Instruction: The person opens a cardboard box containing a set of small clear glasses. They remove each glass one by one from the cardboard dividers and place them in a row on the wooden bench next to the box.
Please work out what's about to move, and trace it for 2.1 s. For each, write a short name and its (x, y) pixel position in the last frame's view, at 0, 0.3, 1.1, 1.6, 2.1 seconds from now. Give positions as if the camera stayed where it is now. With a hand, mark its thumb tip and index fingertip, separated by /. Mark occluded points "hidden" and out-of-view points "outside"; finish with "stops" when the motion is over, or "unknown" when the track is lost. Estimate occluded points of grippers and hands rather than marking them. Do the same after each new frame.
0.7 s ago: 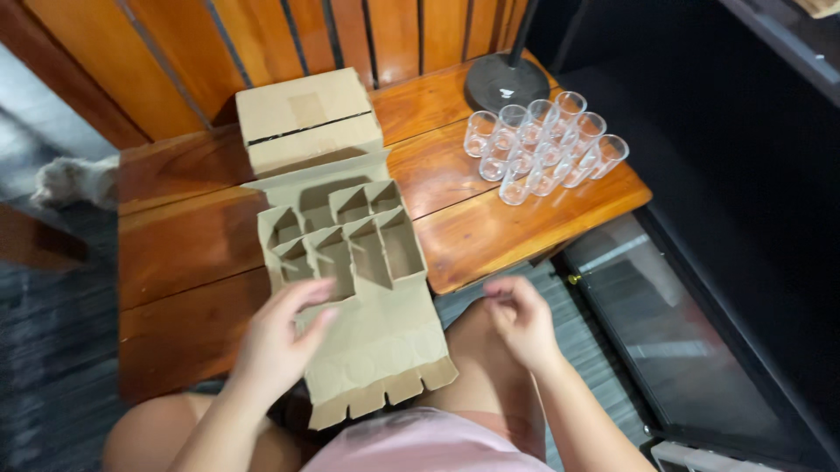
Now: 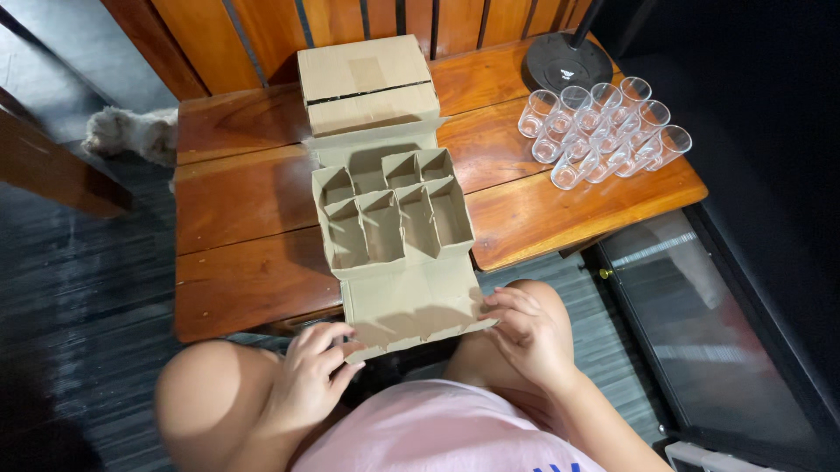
left hand: (363, 366)/(364, 356) (358, 339)/(335, 296) (355, 260)/(334, 239) (332, 185)/(305, 150) (342, 246)/(341, 244)
right hand: (489, 337)/(483, 326) (497, 309)/(511, 270) (459, 238)/(464, 233) (467, 300)/(468, 312) (413, 317)/(415, 317)

